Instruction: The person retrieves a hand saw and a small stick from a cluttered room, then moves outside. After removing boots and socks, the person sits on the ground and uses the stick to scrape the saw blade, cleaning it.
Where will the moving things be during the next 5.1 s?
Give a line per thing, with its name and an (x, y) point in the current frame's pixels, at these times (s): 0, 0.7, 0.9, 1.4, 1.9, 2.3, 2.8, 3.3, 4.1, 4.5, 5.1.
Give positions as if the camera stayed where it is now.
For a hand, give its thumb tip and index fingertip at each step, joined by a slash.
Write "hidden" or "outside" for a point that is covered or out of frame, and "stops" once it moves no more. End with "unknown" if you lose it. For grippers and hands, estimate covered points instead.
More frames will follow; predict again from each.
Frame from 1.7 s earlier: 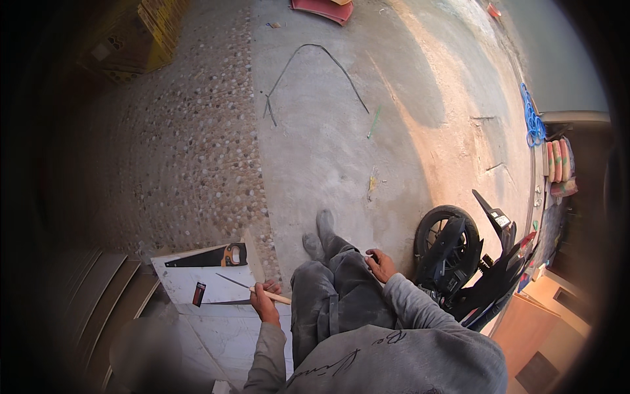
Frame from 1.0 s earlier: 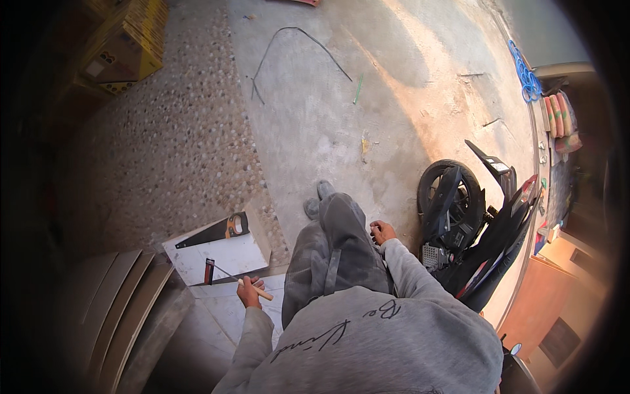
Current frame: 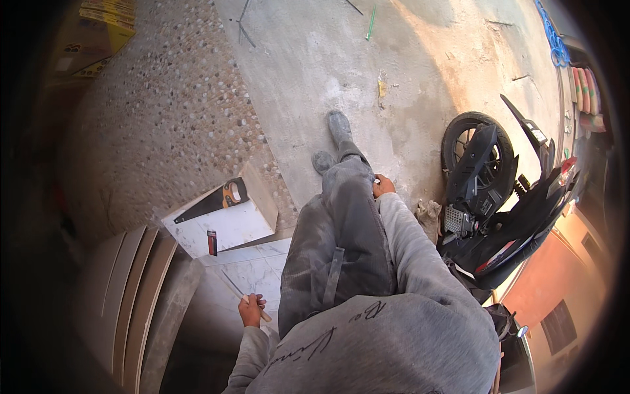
metal file with wooden handle: (246, 298) (250, 288) (250, 285) (251, 278) (321, 173) (306, 169) (307, 171) (307, 167) (239, 226) (252, 240) (247, 244)
black sock: hidden hidden hidden hidden hidden hidden hidden hidden (399, 189) (427, 136) (391, 186)
left hand: (252, 294)/(257, 296) (255, 286)/(261, 288) (256, 284)/(263, 285) (258, 275)/(264, 277) (325, 190)/(328, 190) (314, 188)/(324, 186) (315, 206)/(318, 195) (310, 220)/(311, 209) (250, 221)/(253, 224) (262, 238)/(264, 241) (258, 242)/(259, 246)
right hand: (372, 184)/(373, 176) (370, 183)/(369, 182) (375, 181)/(376, 183) (382, 186)/(382, 184) (398, 201)/(391, 190) (379, 200)/(379, 194) (389, 177)/(389, 178) (392, 179)/(401, 178) (416, 185)/(415, 182) (455, 143)/(451, 125) (397, 188)/(399, 180)

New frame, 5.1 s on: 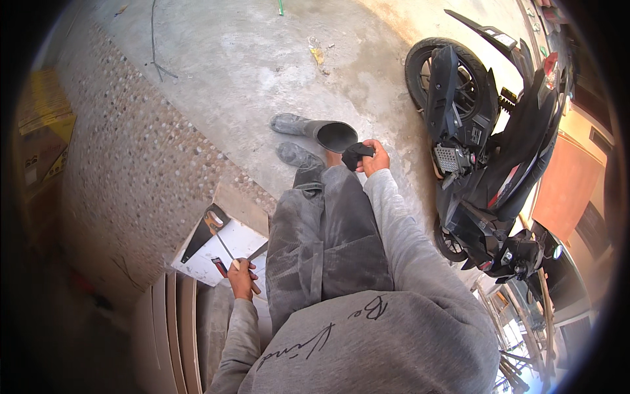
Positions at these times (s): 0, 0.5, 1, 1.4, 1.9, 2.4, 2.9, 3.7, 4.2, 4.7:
metal file with wooden handle: (236, 264) (247, 262) (263, 267) (271, 270) (280, 279) (275, 274) (281, 270) (279, 263) (281, 243) (285, 211)
dusty black rubber boot: (315, 129) (315, 129) (314, 131) (316, 131) (363, 106) (394, 100) stops
black sock: (356, 155) (349, 138) (333, 142) hidden hidden hidden hidden hidden hidden hidden
left hand: (245, 259)/(248, 262) (258, 258)/(261, 260) (272, 263)/(275, 266) (280, 266)/(283, 268) (290, 275)/(293, 278) (285, 271)/(286, 274) (290, 269)/(293, 271) (288, 262)/(291, 264) (290, 246)/(289, 244) (296, 207)/(298, 203)
right hand: (364, 154)/(363, 144) (367, 146)/(374, 135) (336, 151)/(341, 148) (331, 151)/(334, 147) (375, 120)/(377, 119) (392, 119)/(393, 113) (379, 148)/(378, 142) (361, 174)/(360, 170) (328, 194)/(327, 187) (326, 218)/(321, 219)

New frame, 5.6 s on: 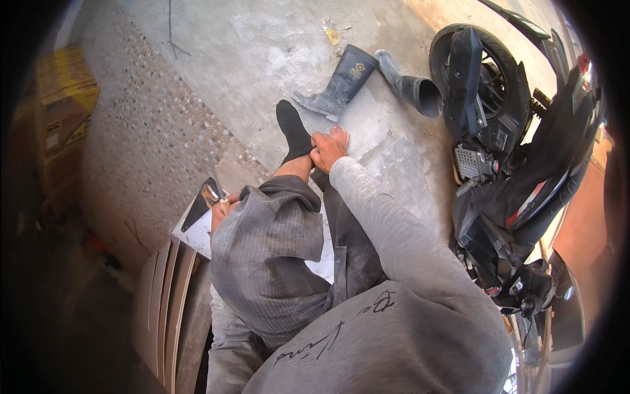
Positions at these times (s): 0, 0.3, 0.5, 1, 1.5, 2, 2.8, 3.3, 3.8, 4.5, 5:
metal file with wooden handle: (220, 197) (218, 203) (217, 209) (215, 217) (216, 237) (256, 236) (260, 238) (257, 248) (263, 250) (238, 216) (231, 188)
dusty black rubber boot: (342, 86) (342, 86) (342, 86) (342, 86) (342, 86) (342, 86) (341, 101) (335, 116) (357, 109) (366, 108) (309, 131)
black sock: (294, 132) (293, 130) (290, 125) (311, 129) (389, 45) (362, 93) hidden hidden hidden hidden hidden
left hand: (243, 200)/(250, 191) (244, 204)/(249, 193) (242, 208)/(245, 195) (300, 191)/(301, 172) (311, 183)/(311, 165) (265, 233)/(267, 230) (269, 236)/(271, 234) (266, 247)/(269, 245) (273, 247)/(276, 243) (240, 207)/(247, 198) (244, 237)/(239, 232)
right hand: (317, 149)/(315, 143) (305, 147)/(306, 144) (294, 141)/(305, 137) (330, 167)/(339, 157) (392, 70)/(395, 52) (385, 93)/(381, 82) (365, 83)/(365, 91) (341, 129)/(344, 130) (382, 127)/(382, 125) (384, 117)/(387, 109) (238, 203)/(241, 199)

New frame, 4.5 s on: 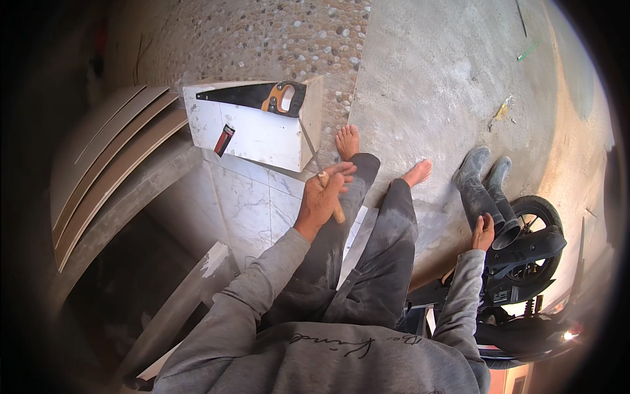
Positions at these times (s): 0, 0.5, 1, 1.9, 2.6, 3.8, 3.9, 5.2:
metal file with wooden handle: (321, 175) (334, 131) (319, 70) (320, 74) (327, 75) (335, 90) (333, 88) (322, 85)
dusty black rubber boot: (478, 197) (452, 181) stops
left hand: (340, 174)/(348, 165) (290, 190)/(281, 173) (238, 140)/(226, 128) (283, 296)/(280, 293) (237, 306)/(239, 305) (259, 117)/(257, 110) (262, 118)/(262, 112) (222, 95)/(199, 101)
right hand: (481, 217)/(485, 212) (324, 153)/(331, 153) (311, 96)/(324, 88) (307, 96)/(319, 94) (314, 96)/(322, 95) (314, 96)/(321, 100) (314, 95)/(322, 98) (304, 95)/(320, 92)

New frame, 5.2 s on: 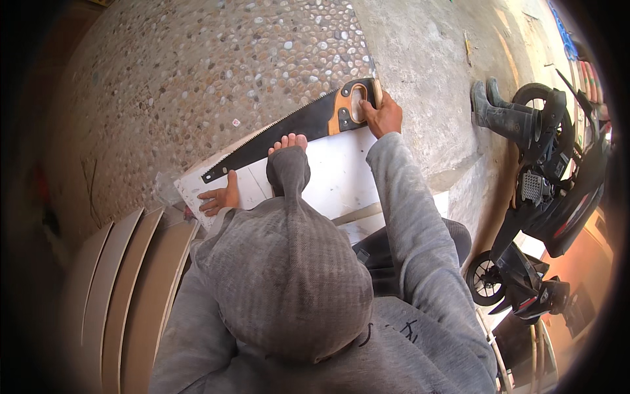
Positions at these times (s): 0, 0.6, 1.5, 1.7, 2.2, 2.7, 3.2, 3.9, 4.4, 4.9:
metal file with wooden handle: (376, 84) (376, 85) (377, 89) (381, 91) (369, 106) (352, 116) (355, 115) (357, 119) (358, 121) (354, 115)
hand saw with orange and black handle: (300, 126) (299, 124) (312, 123) stops
left hand: (231, 170)/(200, 195) (220, 188)/(211, 194) (329, 90)/(332, 93) (334, 86)/(336, 93) (334, 82)/(337, 89) (338, 76)/(341, 80) (338, 79)/(340, 82) (340, 89)/(342, 90) (340, 90)/(341, 91) (335, 86)/(335, 90)
right hand: (364, 103)/(374, 95) (363, 104)/(376, 93) (363, 107)/(377, 95) (365, 107)/(378, 96) (370, 134)/(374, 125) (360, 144)/(364, 136) (362, 143)/(367, 132) (369, 151)/(370, 130) (370, 153)/(369, 130) (365, 140)/(362, 118)

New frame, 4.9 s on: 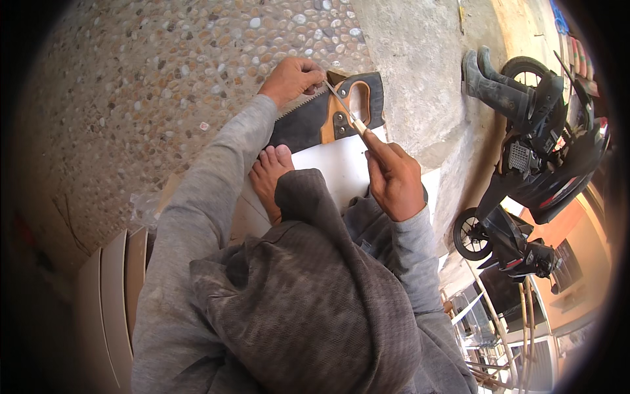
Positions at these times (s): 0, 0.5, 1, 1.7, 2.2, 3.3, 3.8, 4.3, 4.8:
metal file with wooden handle: (353, 118) (354, 99) (361, 120) (348, 96) (361, 121) (338, 92) (362, 121) (353, 106) (364, 123)
left hand: (323, 75)/(322, 79) (320, 57)/(320, 61) (330, 76)/(329, 78) (314, 59)/(313, 62) (328, 81)/(327, 81) (309, 62)/(306, 63) (327, 80)/(326, 80) (317, 66)/(315, 69) (329, 81)/(327, 81)
right hand: (372, 158)/(369, 132) (375, 139)/(373, 117) (382, 162)/(381, 139) (369, 130)/(365, 110) (385, 161)/(382, 140) (359, 124)/(356, 106) (385, 159)/(384, 139) (374, 141)/(372, 123) (385, 162)/(385, 140)

